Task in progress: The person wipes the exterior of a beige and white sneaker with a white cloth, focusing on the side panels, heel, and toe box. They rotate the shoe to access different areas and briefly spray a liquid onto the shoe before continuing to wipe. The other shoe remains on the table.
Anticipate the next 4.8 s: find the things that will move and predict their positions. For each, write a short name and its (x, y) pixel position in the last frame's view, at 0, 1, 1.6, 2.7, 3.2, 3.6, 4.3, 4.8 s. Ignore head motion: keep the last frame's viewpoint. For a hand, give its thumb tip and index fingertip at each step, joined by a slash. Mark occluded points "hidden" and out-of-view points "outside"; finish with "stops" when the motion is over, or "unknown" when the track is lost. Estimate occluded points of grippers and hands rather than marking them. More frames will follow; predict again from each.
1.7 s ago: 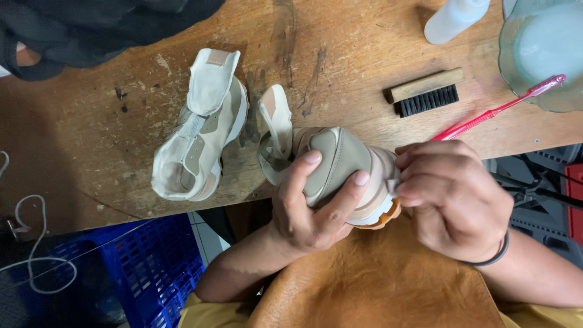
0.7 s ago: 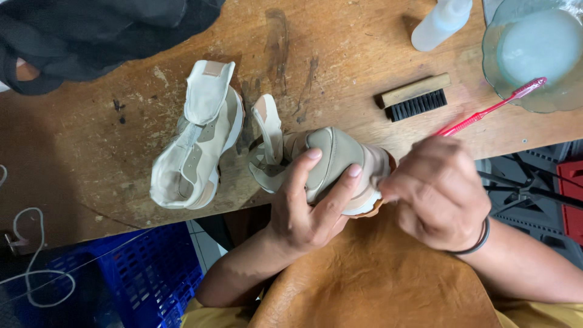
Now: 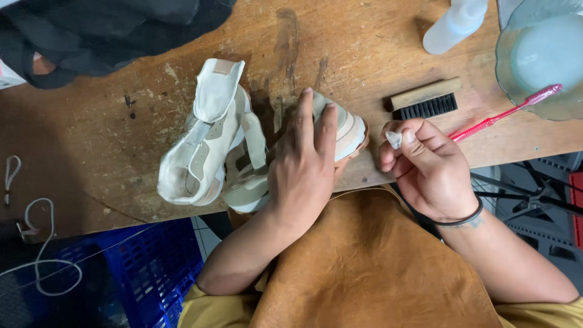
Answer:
small white cloth wad: (394, 138) hidden hidden hidden (363, 148) (384, 135) (354, 130) hidden
left hand: (350, 151)/(330, 108) (326, 145)/(329, 109) (337, 150)/(328, 110) (323, 142)/(326, 107) (319, 143)/(324, 107) (322, 154)/(325, 105) (319, 149)/(336, 112) (328, 164)/(336, 111)
right hand: (403, 136)/(398, 137) (380, 135)/(363, 147) (359, 155)/(342, 159) (365, 158)/(348, 160) (372, 145)/(371, 149) (395, 137)/(391, 131) (363, 130)/(354, 127) (359, 138)/(340, 133)

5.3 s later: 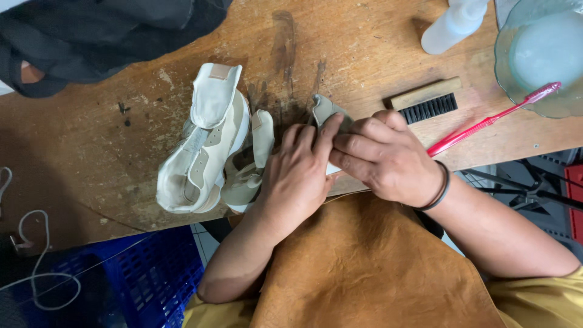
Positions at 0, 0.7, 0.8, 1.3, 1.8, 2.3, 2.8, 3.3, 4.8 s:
beige and white sneaker: (291, 159) (295, 159) (298, 159) (299, 164) (300, 164) (300, 164) (303, 168) (338, 179) (312, 166)
small white cloth wad: hidden hidden hidden hidden hidden (359, 138) (388, 133) (431, 181) (486, 152)
left hand: (332, 179)/(337, 113) (330, 176)/(339, 112) (327, 176)/(342, 114) (333, 187)/(345, 123) (330, 185)/(344, 122) (331, 185)/(345, 124) (323, 185)/(348, 139) (352, 201)/(333, 192) (354, 187)/(364, 137)
right hand: (341, 163)/(325, 152) (367, 134)/(345, 138) (372, 129)/(357, 129) (378, 145)/(358, 148) (369, 147)/(353, 150) (369, 133)/(358, 141) (394, 132)/(390, 133) (448, 181)/(437, 180) (491, 165)/(499, 159)

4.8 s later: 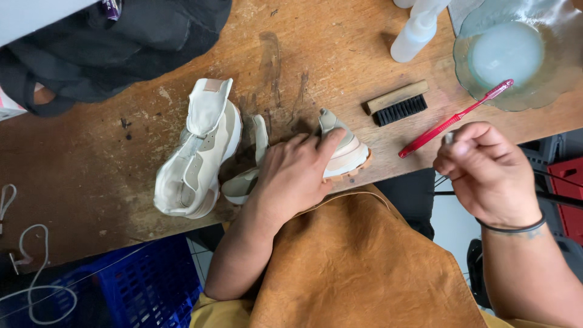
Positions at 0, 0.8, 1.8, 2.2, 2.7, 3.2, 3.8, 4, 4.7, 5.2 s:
beige and white sneaker: (296, 162) (288, 164) (300, 151) (303, 150) (309, 152) (310, 153) (309, 149) (302, 146) (298, 155) (308, 172)
small white cloth wad: (449, 138) (386, 165) (320, 172) (321, 161) (323, 163) (340, 137) (315, 195) (312, 206) (348, 176) (342, 177)
left hand: (336, 180)/(341, 133) (275, 209)/(252, 161) (284, 210)/(272, 195) (285, 210)/(286, 191) (296, 214)/(288, 196) (305, 218)/(288, 196) (295, 210)/(291, 194) (282, 208)/(285, 188) (325, 225)/(300, 193) (302, 222)/(305, 210)
right hand: (455, 150)/(461, 144) (386, 171)/(388, 164) (327, 176)/(327, 170) (323, 164)/(324, 160) (343, 156)/(328, 165) (350, 129)/(345, 130) (328, 183)/(319, 191) (317, 202)/(314, 204) (352, 170)/(349, 170) (347, 171)/(343, 173)

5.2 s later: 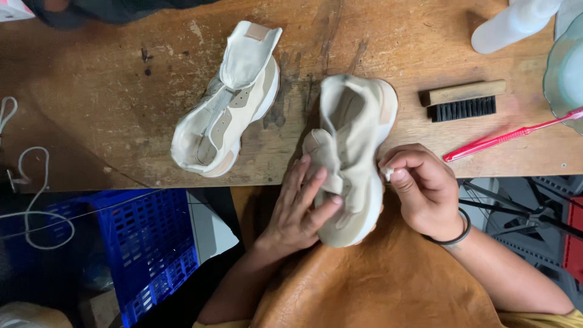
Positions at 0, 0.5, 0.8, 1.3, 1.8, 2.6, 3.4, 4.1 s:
beige and white sneaker: (355, 159) (361, 124) (351, 127) stops
small white cloth wad: (387, 172) (405, 138) (409, 129) (397, 163) (390, 149) hidden (360, 159) hidden
left hand: (334, 211)/(345, 201) (367, 202)/(397, 192) (361, 184)/(335, 175) (364, 119)/(358, 84) (349, 125)/(358, 99) (362, 139)/(373, 105) (357, 132)/(375, 106) (354, 129)/(367, 102)
right hand: (396, 167)/(389, 168) (413, 135)/(408, 134) (415, 125)/(409, 128) (404, 157)/(399, 161) (400, 145)/(398, 143) (365, 160)/(364, 152) (366, 165)/(368, 159) (358, 165)/(362, 158)

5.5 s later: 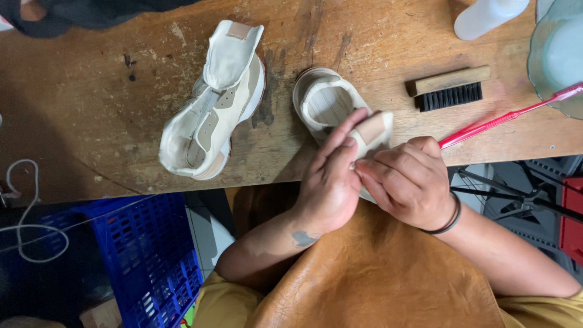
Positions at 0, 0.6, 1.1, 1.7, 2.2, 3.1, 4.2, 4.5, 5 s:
beige and white sneaker: (344, 129) (345, 128) (350, 127) (349, 127) (354, 131) (352, 132) (353, 135) (356, 133) (346, 140)
small white cloth wad: (353, 167) (356, 168) hidden hidden hidden hidden (396, 127) (404, 160) (383, 196)
left hand: (351, 141)/(361, 108) (346, 139)/(356, 107) (347, 146)/(351, 107) (344, 143)/(345, 102) (338, 127)/(342, 93) (328, 130)/(332, 100) (331, 130)/(336, 100) (349, 150)/(361, 128) (353, 134)/(322, 151)
right hand: (360, 173)/(361, 164) (363, 172)/(367, 170) (377, 177)/(375, 168) (370, 175)/(368, 169) (401, 135)/(400, 131) (394, 134)/(391, 135) (410, 122)/(400, 127) (415, 157)/(410, 158) (396, 198)/(387, 195)

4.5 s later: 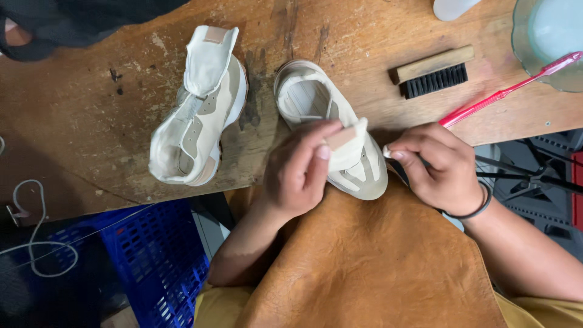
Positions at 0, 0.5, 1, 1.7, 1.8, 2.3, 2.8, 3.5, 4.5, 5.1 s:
beige and white sneaker: (330, 130) (324, 137) (309, 154) (339, 169) (339, 168) (338, 168) (334, 171) (337, 166) (351, 167) (355, 168)
small white cloth wad: (387, 151) (370, 190) (347, 219) (388, 163) (367, 174) (337, 161) (339, 160) (342, 158) hidden hidden
left hand: (324, 148)/(335, 125) (328, 131)/(303, 150) (327, 177)/(312, 163) (311, 166)/(295, 178) (305, 162)/(296, 179) (305, 163)/(305, 181) (304, 165)/(309, 177) (317, 172)/(318, 142) (321, 177)/(332, 152) (330, 180)/(338, 163)
right hand: (398, 147)/(393, 149) (382, 191)/(373, 188) (352, 215)/(346, 216) (394, 163)/(394, 160) (375, 176)/(372, 174) (351, 159)/(339, 160) (345, 165)/(332, 163) (363, 156)/(344, 160) (343, 169)/(349, 160) (342, 200)/(351, 199)

